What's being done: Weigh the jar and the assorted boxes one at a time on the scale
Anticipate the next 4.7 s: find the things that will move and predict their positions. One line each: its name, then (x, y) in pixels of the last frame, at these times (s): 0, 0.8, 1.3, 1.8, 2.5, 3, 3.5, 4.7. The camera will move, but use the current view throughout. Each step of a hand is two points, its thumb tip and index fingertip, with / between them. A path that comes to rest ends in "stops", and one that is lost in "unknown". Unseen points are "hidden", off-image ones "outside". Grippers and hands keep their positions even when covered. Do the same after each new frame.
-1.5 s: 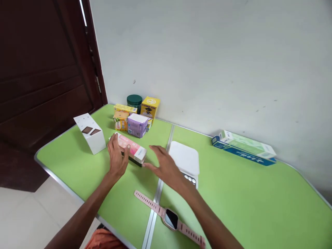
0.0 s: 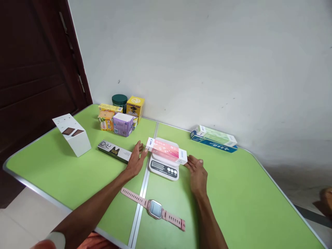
pink and white toothpaste box: (166, 150) (166, 150) (214, 139) (223, 127) (219, 129) stops
black and silver toothpaste box: (115, 151) (115, 151) (115, 151) (115, 151) (115, 151) (116, 153) (168, 149) (179, 149)
left hand: (146, 149)/(141, 141) (150, 154)/(148, 143) (198, 144)/(192, 131) (214, 130)/(207, 119) (146, 150)/(141, 134) (108, 144)/(102, 138) (157, 148)/(151, 136) (166, 154)/(159, 138)
right hand: (199, 159)/(188, 156) (184, 160)/(183, 154) (238, 146)/(232, 145) unknown

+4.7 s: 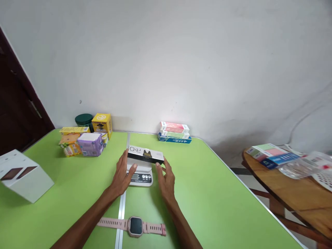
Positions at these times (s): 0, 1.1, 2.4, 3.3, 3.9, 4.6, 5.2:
black and silver toothpaste box: (146, 155) (174, 121) stops
large white box with brown squares: (25, 176) (25, 176) (49, 176) (138, 148) (137, 149) (154, 146) (181, 147)
left hand: (135, 164)/(127, 149) (161, 152)/(155, 137) unknown
right hand: (157, 165)/(162, 155) (175, 136)/(182, 130) (62, 189)/(75, 160) (152, 156)/(154, 142) (159, 158)/(155, 158) (162, 157)/(166, 151) (186, 157)/(191, 153)

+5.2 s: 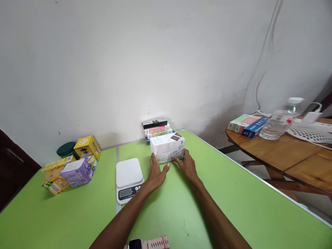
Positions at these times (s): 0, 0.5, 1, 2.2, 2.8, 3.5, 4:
large white box with brown squares: (168, 147) (165, 137) (163, 139) stops
purple and white soft pack: (78, 172) (78, 172) (78, 172) (81, 182) (125, 171) (125, 170) (126, 168)
left hand: (171, 165)/(153, 153) (172, 151)/(152, 142) (139, 176)/(128, 160) (76, 194)/(80, 188) (101, 201)/(103, 188) (117, 186)/(111, 172) (119, 180)/(111, 167)
right hand: (173, 156)/(178, 150) (168, 144)/(175, 141) (170, 149)/(174, 148) (76, 190)/(86, 175) (123, 175)/(132, 162) (152, 174)/(150, 173) (132, 176)/(143, 160)

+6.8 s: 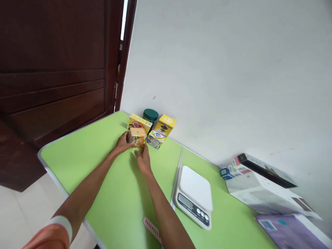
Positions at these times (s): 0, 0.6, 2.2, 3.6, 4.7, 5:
orange tissue pack: (137, 136) (172, 173) (207, 182) (260, 207) (256, 207) (256, 207)
left hand: (136, 145)/(132, 136) (167, 184)/(164, 163) (207, 194)/(204, 166) (263, 220)/(257, 190) (150, 144)/(149, 135) (150, 144)/(150, 136)
right hand: (135, 150)/(141, 140) (171, 193)/(174, 178) (222, 217)/(224, 205) outside/(314, 245) unknown

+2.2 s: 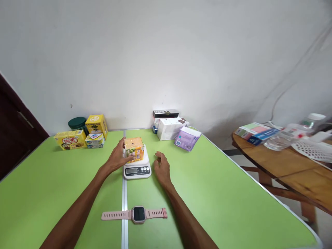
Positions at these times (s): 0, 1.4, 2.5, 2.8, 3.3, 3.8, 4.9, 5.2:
orange tissue pack: (134, 149) (170, 139) stops
white and yellow soap box: (95, 140) (95, 140) (98, 141) (98, 141) (94, 157) (93, 164) (138, 151) (137, 152)
left hand: (135, 157)/(128, 139) (172, 145)/(164, 131) (94, 150)/(90, 143) (95, 150)/(91, 144) (89, 168)/(86, 163) (88, 175)/(88, 164) (130, 162)/(127, 147) (109, 156)/(109, 156)
right hand: (157, 161)/(156, 153) (193, 143)/(193, 138) unknown

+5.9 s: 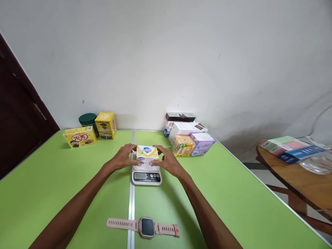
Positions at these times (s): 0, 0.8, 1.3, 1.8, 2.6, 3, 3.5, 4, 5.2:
white and yellow soap box: (147, 154) (209, 168) (207, 160) stops
flat yellow snack box with red lettering: (80, 137) (80, 137) (80, 137) (80, 137) (82, 146) (122, 145) (148, 152) (147, 151) (163, 149)
left hand: (141, 164)/(138, 149) (200, 177)/(196, 163) (202, 169)/(197, 152) (107, 145)/(91, 137) (75, 148)/(72, 147) (113, 160)/(105, 146) (140, 168)/(128, 148) (118, 159)/(118, 152) (157, 171)/(148, 151)
right hand: (150, 162)/(152, 147) (215, 178)/(210, 163) (216, 167)/(212, 155) (170, 164)/(170, 160) (90, 154)/(93, 141) (130, 157)/(135, 141) (156, 163)/(160, 153) (175, 161)/(170, 159) (180, 160)/(181, 150)

